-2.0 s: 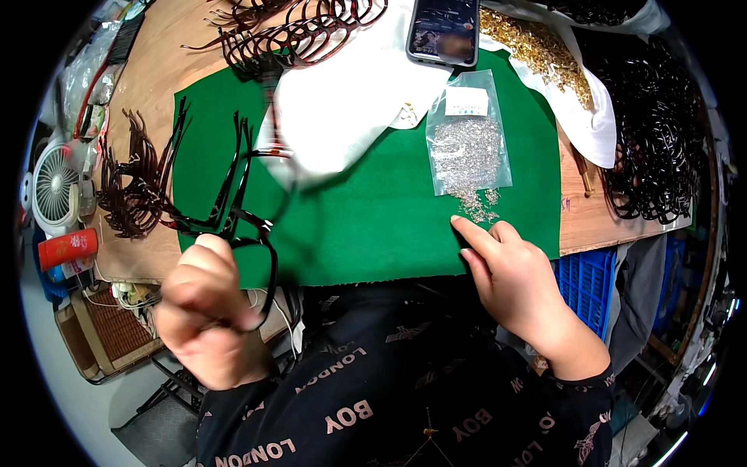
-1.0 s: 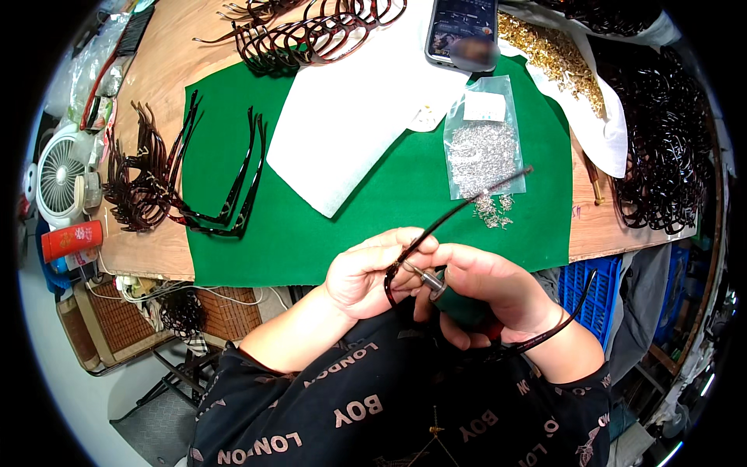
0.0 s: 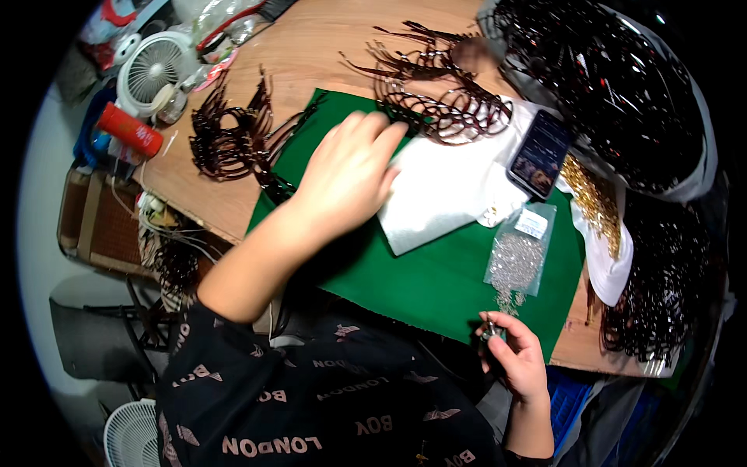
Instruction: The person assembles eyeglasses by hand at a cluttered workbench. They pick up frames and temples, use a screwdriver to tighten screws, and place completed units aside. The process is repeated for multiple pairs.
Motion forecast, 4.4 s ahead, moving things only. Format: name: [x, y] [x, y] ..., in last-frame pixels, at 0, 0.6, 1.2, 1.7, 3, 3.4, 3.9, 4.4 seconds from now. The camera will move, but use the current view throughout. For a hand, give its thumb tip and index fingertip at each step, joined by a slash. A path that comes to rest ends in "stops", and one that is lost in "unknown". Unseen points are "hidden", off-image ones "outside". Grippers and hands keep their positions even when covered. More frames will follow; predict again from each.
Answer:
green and red electric screwdriver: [493, 347] [502, 319] [492, 334] [471, 362] [504, 329] [499, 327] [498, 329] [500, 334]
dark tortoiseshell eyeglass frame: hidden [311, 262] [396, 300] [428, 350] [382, 298] [383, 266] [417, 294] [398, 336]
left hand: [392, 167]/[399, 134] [337, 169]/[356, 140] [338, 249]/[390, 213] [435, 291]/[465, 259] [357, 215]/[381, 184] [422, 306]/[436, 278] [421, 374]/[448, 355] [392, 269]/[417, 282]
right hand: [491, 338]/[486, 315] [497, 327]/[508, 306] [487, 337]/[491, 312] [472, 335]/[447, 318] [496, 330]/[508, 311] [494, 329]/[504, 306] [496, 330]/[498, 304] [499, 327]/[492, 301]

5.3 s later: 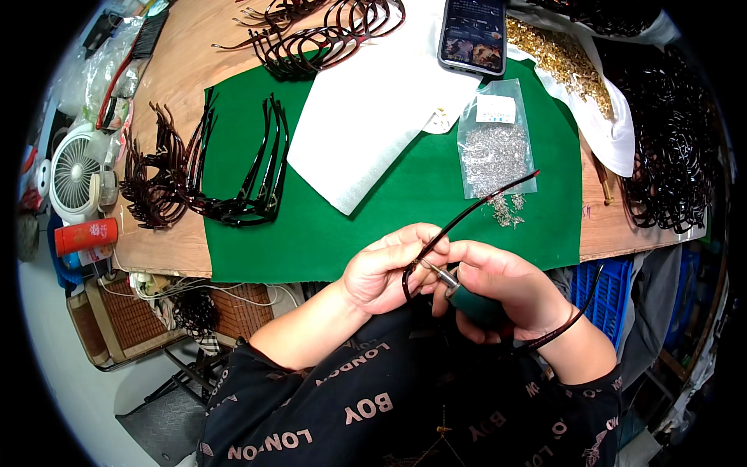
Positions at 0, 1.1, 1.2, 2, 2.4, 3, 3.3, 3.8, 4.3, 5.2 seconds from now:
green and red electric screwdriver: [475, 305] [498, 255] [498, 255] [516, 243] [505, 249] [504, 252] [475, 304] [471, 299] [509, 241] [500, 255]
dark tortoiseshell eyeglass frame: [430, 306] [224, 198] [224, 194] hidden hidden hidden hidden hidden hidden hidden
dark tortoiseshell eyeglass frame: hidden hidden hidden [280, 253] [223, 289] [348, 315] [421, 310] [420, 305] [364, 288] [278, 308]
left hand: [407, 242]/[441, 244] [259, 215]/[267, 203] [258, 214]/[265, 207] [247, 141]/[254, 115] [155, 244]/[131, 160] [260, 249]/[304, 175] [394, 235]/[416, 180] [402, 242]/[424, 187] [289, 221]/[302, 159] [199, 332]/[197, 299]
right hand: [461, 266]/[433, 271] [500, 226]/[473, 220] [500, 225]/[472, 220] [515, 252]/[517, 225] [500, 257]/[498, 225] [494, 254]/[481, 223] [461, 274]/[428, 261] [451, 264]/[428, 263] [494, 250]/[495, 222] [499, 254]/[486, 223]

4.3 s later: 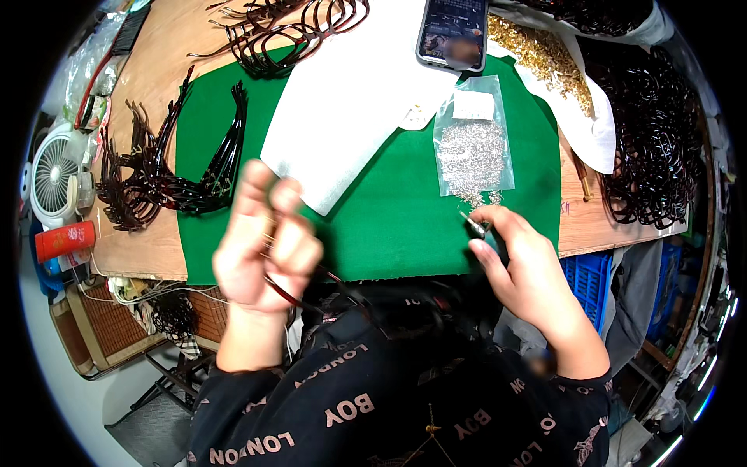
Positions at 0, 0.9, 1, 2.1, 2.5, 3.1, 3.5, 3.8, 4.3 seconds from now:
green and red electric screwdriver: [488, 239] [479, 253] [478, 252] [470, 302] [466, 261] [467, 253] [468, 256] [466, 257] [504, 249]
dark tortoiseshell eyeglass frame: [338, 292] [249, 317] [298, 337] [429, 314] [189, 265] hidden hidden hidden hidden
stack of dark eyeglass frames: [203, 187] [203, 187] [203, 187] [203, 187] [203, 187] [208, 181] [107, 124] hidden hidden
left hand: [260, 223]/[272, 158] [171, 345]/[166, 310] [178, 309]/[201, 286] [403, 250]/[444, 229] [224, 251]/[188, 212] [196, 209]/[200, 166] [106, 141]/[108, 121] [199, 69]/[202, 47] [185, 83]/[193, 74]
right hand: [472, 248]/[473, 220] [477, 252]/[464, 221] [474, 253]/[460, 222] [466, 261]/[434, 255] [464, 224]/[438, 224] [467, 220]/[443, 220] [468, 223]/[440, 221] [465, 236]/[437, 222] [499, 257]/[507, 231]

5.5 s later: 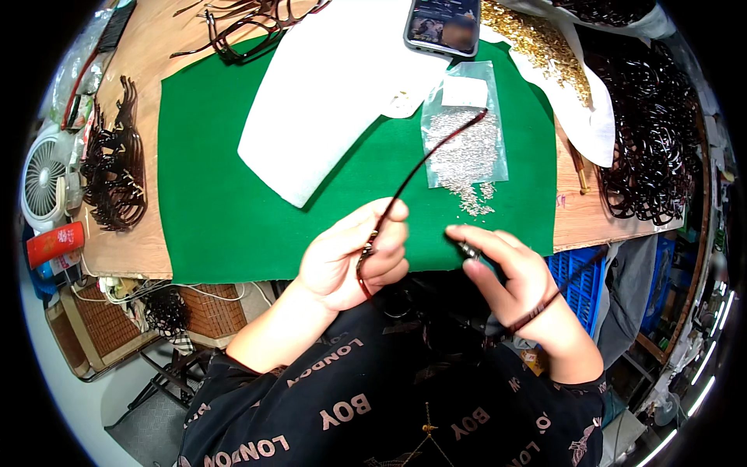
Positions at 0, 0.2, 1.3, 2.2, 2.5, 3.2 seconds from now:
green and red electric screwdriver: [484, 264] [454, 303] [478, 254] [455, 307] [440, 300] [438, 295]
dark tortoiseshell eyeglass frame: [397, 304] [395, 313] [294, 239] [378, 307] [383, 306] [387, 303]
left hand: [365, 210]/[405, 207] [379, 224]/[430, 214] [205, 171]/[230, 145] [339, 224]/[384, 223] [354, 226]/[400, 224] [361, 228]/[402, 232]
right hand: [472, 263]/[460, 229] [434, 274]/[402, 255] [476, 257]/[466, 221] [437, 283]/[401, 259] [417, 269]/[387, 253] [415, 262]/[394, 260]

